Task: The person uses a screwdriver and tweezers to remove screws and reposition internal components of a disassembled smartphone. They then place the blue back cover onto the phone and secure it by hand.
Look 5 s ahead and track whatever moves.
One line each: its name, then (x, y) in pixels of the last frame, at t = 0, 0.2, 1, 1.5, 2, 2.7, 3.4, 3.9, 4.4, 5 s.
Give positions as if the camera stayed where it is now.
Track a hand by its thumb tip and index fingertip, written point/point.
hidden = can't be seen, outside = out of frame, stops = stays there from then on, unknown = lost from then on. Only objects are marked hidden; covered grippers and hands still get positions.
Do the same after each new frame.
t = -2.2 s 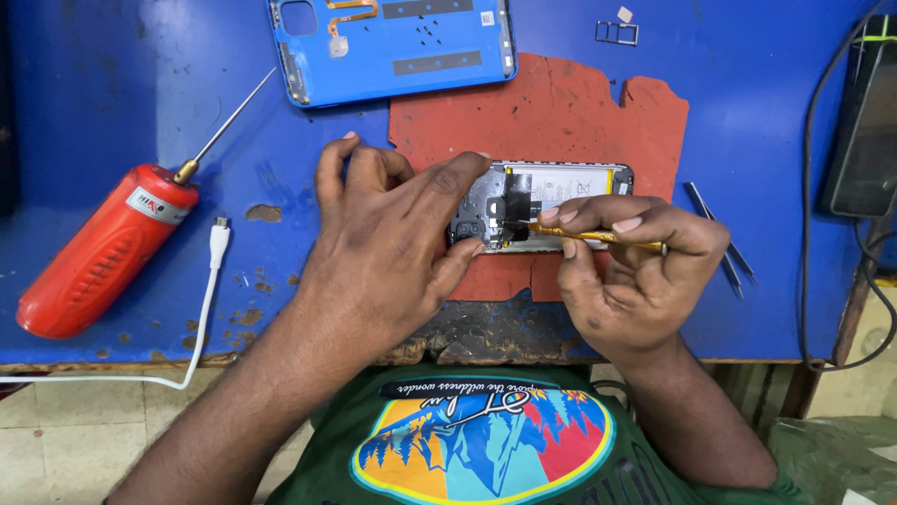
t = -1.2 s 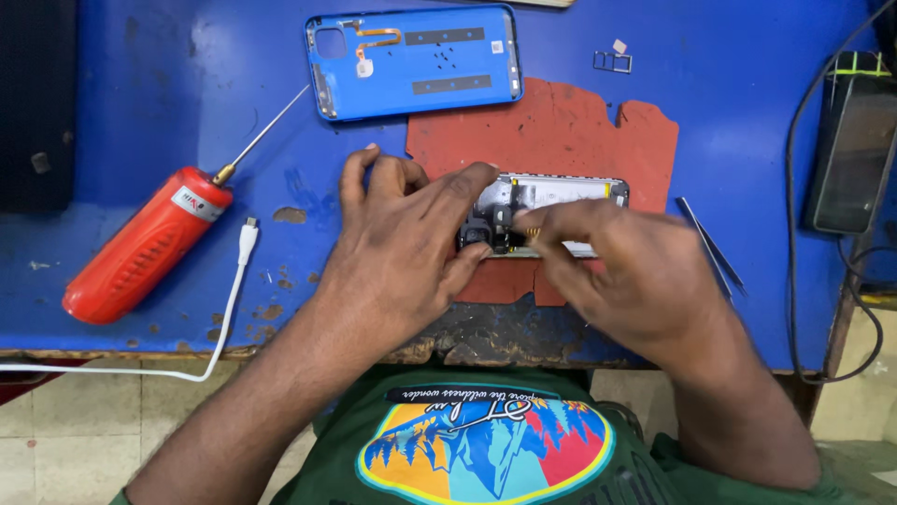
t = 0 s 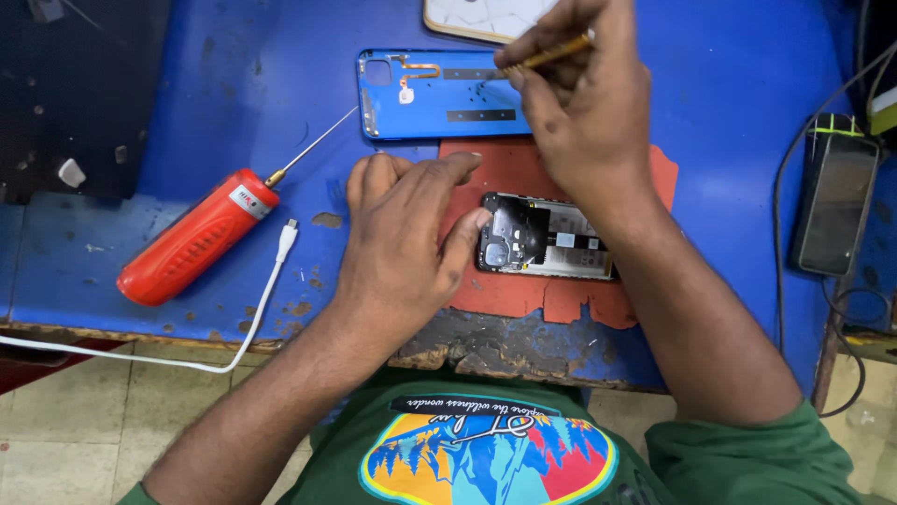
gold precision screwdriver: (544, 58) (582, 99) (590, 212) (613, 208) (553, 189) (542, 197) (532, 192) (610, 197) (595, 215) (584, 208)
left hand: (481, 219)/(473, 159) (475, 205)/(464, 156) (490, 230)/(487, 221) (483, 221)/(479, 214) (467, 210)/(462, 209) (467, 212)/(463, 211) (471, 216)/(468, 212) (487, 226)/(482, 218) (488, 233)/(484, 219) (470, 213)/(466, 206)
right hand: (522, 65)/(554, 25) (555, 102)/(618, 58) (568, 223)/(634, 197) (581, 210)/(655, 191) (534, 195)/(567, 167) (514, 202)/(528, 171) (508, 210)/(523, 171) (581, 202)/(655, 173) (568, 222)/(640, 192) (551, 215)/(607, 182)

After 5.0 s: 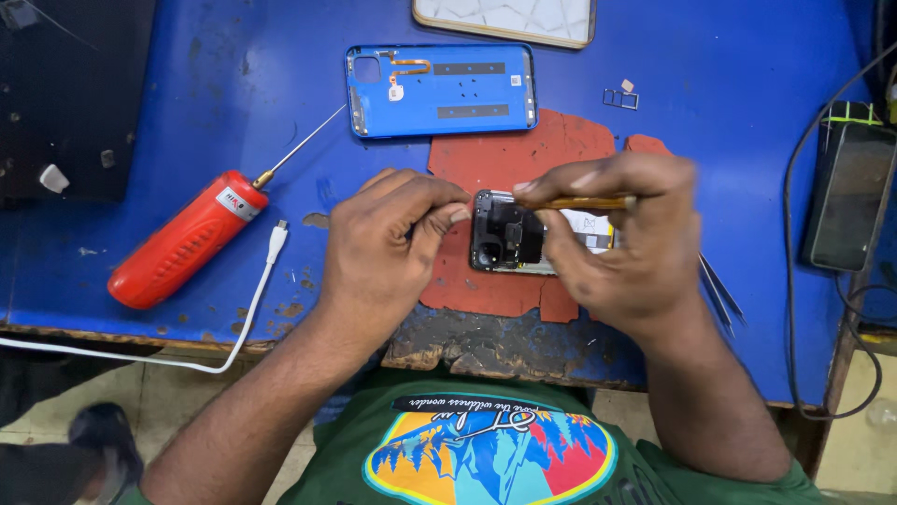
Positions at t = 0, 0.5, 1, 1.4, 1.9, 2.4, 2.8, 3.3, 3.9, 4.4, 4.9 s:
gold precision screwdriver: (577, 203) (535, 205) (525, 202) (525, 203) (550, 213) (542, 216) (541, 220) hidden hidden hidden hidden
left hand: (462, 210)/(458, 203) (459, 208)/(457, 198) (458, 212)/(453, 204) (458, 215)/(461, 203) (464, 226)/(445, 223) (464, 228)/(444, 226) (466, 228)/(443, 227) (476, 296)/(501, 176) (467, 278)/(497, 171) (456, 278)/(499, 171) (452, 280)/(498, 170)
right hand: (545, 211)/(600, 176) (501, 216)/(531, 182) (497, 209)/(524, 182) (495, 217)/(519, 186) (529, 227)/(582, 191) (517, 229)/(566, 196) (508, 226)/(565, 198) (515, 263)/(532, 236) (500, 287)/(503, 261) (496, 284)/(498, 262) (486, 288)/(483, 266)

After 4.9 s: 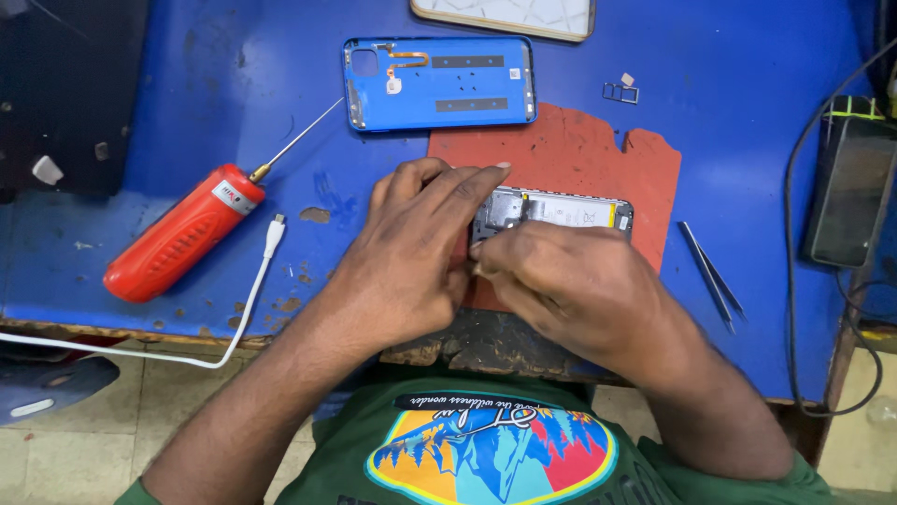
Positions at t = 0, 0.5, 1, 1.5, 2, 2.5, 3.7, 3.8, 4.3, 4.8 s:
gold precision screwdriver: hidden (610, 130) (501, 71) (489, 68) (565, 157) (560, 168) (567, 192) (566, 194) (581, 183) (572, 180)
left hand: (452, 276)/(499, 164) (469, 274)/(497, 164) (479, 244)/(481, 157) (469, 233)/(474, 160) (474, 211)/(463, 169) (464, 206)/(455, 193) (459, 211)/(454, 201) (459, 212)/(455, 202) (462, 207)/(461, 194) (465, 214)/(459, 205)
right hand: (486, 283)/(483, 260) (582, 130)/(643, 98) (501, 80)/(513, 71) (509, 82)/(512, 70) (571, 153)/(618, 129) (565, 168)/(618, 142) (576, 190)/(640, 170) (575, 191)/(639, 171) (580, 180)/(649, 162) (573, 177)/(639, 152)

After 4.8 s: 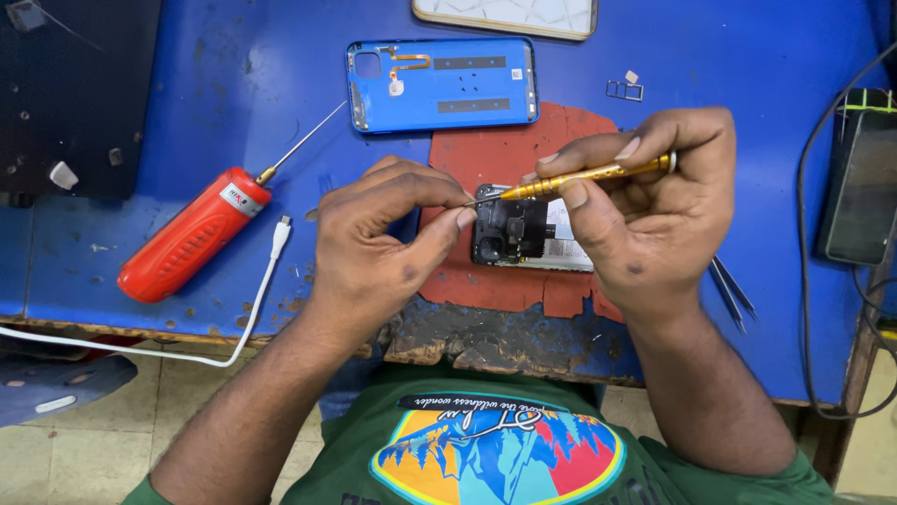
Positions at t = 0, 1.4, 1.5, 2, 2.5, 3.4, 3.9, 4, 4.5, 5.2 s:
gold precision screwdriver: (572, 180) (550, 192) (567, 183) (570, 185) (554, 194) (609, 171) (576, 207) (571, 209) (558, 220) (553, 232)
left hand: (467, 214)/(461, 205) (456, 201)/(453, 193) (456, 202)/(453, 195) (455, 205)/(455, 198) (456, 208)/(470, 196) (477, 231)/(458, 223) (481, 231)/(453, 221) (480, 231)/(452, 221) (474, 232)/(453, 224) (489, 283)/(494, 189)
right hand: (573, 176)/(640, 150) (542, 196)/(570, 171) (555, 184)/(589, 159) (560, 186)/(578, 162) (545, 198)/(557, 174) (575, 177)/(635, 137) (554, 215)/(620, 177) (551, 216)/(617, 178) (524, 223)/(588, 194) (541, 237)/(581, 212)

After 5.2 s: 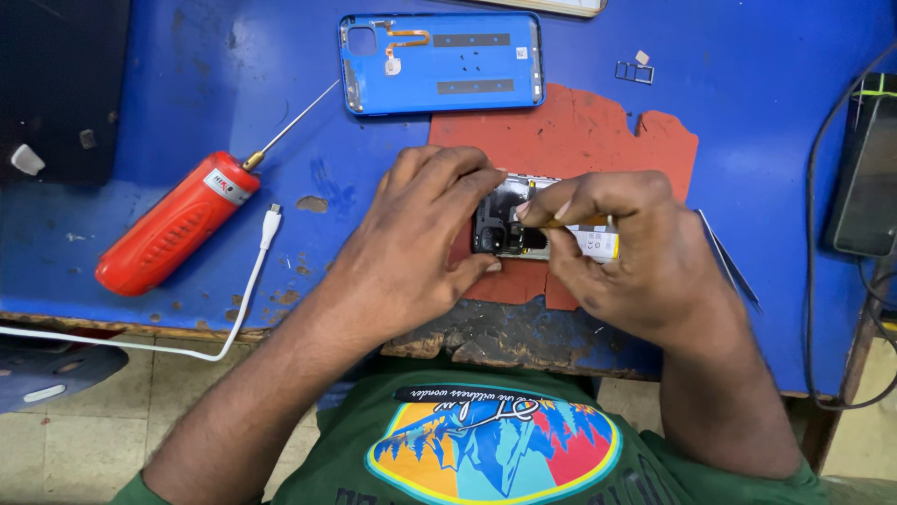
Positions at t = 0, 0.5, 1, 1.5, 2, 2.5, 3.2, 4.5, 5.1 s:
gold precision screwdriver: (558, 222) (568, 212) (580, 202) (594, 190) (553, 206) (624, 222) (709, 213) (710, 187) (731, 156)
blue phone back cover: (442, 63) (442, 63) (442, 63) (442, 63) (442, 63) (442, 63) (442, 63) (503, 33) (502, 89)
left hand: (490, 273)/(497, 175) (486, 268)/(490, 171) (472, 259)/(490, 170) (481, 268)/(501, 153) (488, 267)/(499, 151) (484, 270)/(494, 155) (485, 269)/(503, 150) (430, 92)/(430, 91) (439, 108)/(454, 100)
right hand: (545, 226)/(589, 201) (523, 242)/(542, 213) (529, 247)/(516, 222) (569, 206)/(593, 143) (556, 209)/(530, 176) (623, 211)/(611, 190) (697, 189)/(674, 173) (680, 137)/(679, 131) (734, 130)/(716, 137)

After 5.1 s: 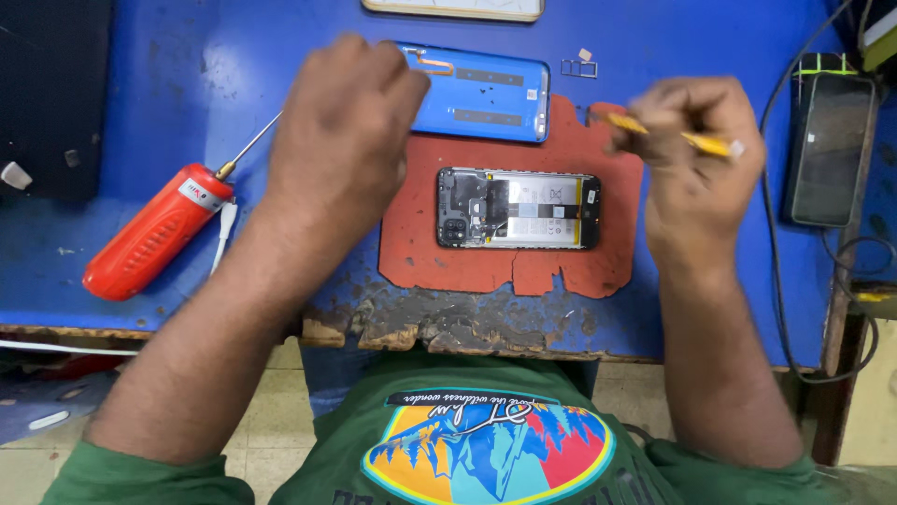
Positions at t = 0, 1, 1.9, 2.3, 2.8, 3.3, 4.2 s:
gold precision screwdriver: (670, 136) (568, 88) (597, 128) (592, 138) (584, 152) (580, 159) (536, 198)
left hand: (397, 113)/(410, 105) (330, 96)/(317, 95) (475, 173)/(483, 122) (485, 177)/(476, 159) (484, 177)/(472, 157) (476, 166)/(472, 151) (458, 126)/(439, 115)
right hand: (666, 111)/(657, 121) (556, 93)/(607, 69) (578, 132)/(656, 109) (571, 148)/(648, 121) (565, 159)/(632, 137) (572, 164)/(639, 144) (523, 202)/(551, 173)

